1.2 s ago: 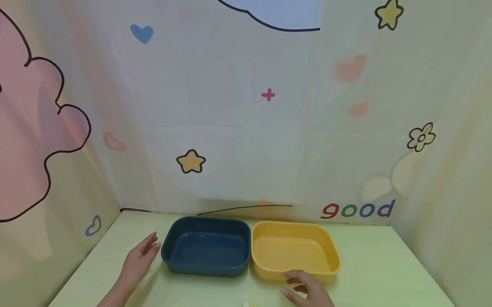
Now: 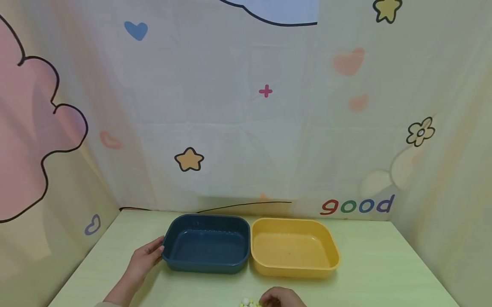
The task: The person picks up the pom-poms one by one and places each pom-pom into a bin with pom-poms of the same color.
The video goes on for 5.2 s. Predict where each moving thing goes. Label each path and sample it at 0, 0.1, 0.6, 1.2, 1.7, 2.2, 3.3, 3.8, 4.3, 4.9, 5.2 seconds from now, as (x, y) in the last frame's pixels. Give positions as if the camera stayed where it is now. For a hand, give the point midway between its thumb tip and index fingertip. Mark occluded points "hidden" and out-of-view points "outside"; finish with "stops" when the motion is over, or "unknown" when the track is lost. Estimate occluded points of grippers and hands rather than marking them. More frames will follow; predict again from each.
yellow pom-pom: hidden hidden hidden (262, 303) (268, 287) (282, 252) (289, 220) (290, 222) (287, 228) (285, 233) (286, 236)
right hand: (262, 298) (262, 298) (260, 299) (265, 297) (268, 278) (282, 247) (289, 217) (290, 219) (287, 224) (285, 228) (285, 231)

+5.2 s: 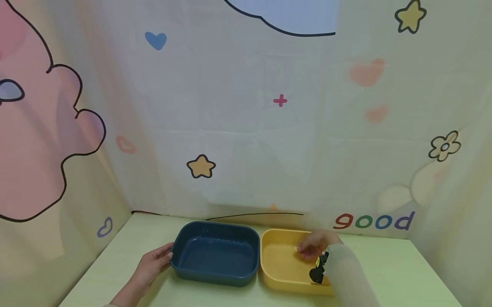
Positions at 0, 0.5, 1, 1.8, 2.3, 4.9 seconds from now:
yellow pom-pom: (297, 249) (295, 254) (295, 258) (291, 259) stops
right hand: (296, 243) (295, 249) (295, 252) (295, 253) (298, 245) unknown

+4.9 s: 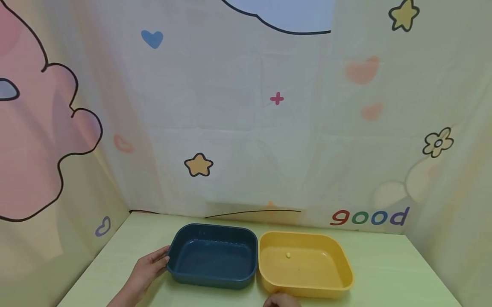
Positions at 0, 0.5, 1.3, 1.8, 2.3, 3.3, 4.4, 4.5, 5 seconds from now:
yellow pom-pom: hidden hidden (272, 300) (282, 277) (288, 252) (298, 241) (299, 257) (299, 258) (298, 261)

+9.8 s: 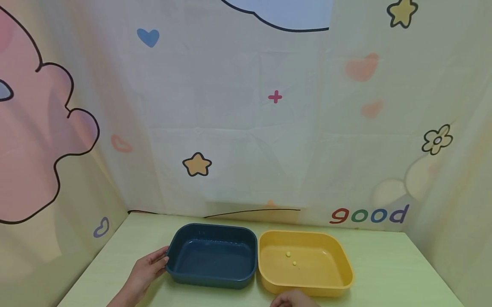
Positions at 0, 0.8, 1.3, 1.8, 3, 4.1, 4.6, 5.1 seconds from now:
yellow pom-pom: hidden (287, 283) (295, 257) (302, 235) (305, 241) (307, 255) (308, 257) (299, 250)

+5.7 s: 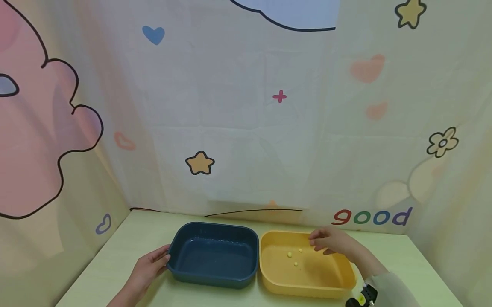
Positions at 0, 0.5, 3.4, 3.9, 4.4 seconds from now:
white pom-pom: hidden hidden hidden (258, 289) (257, 249)
right hand: (307, 236) (298, 253) unknown

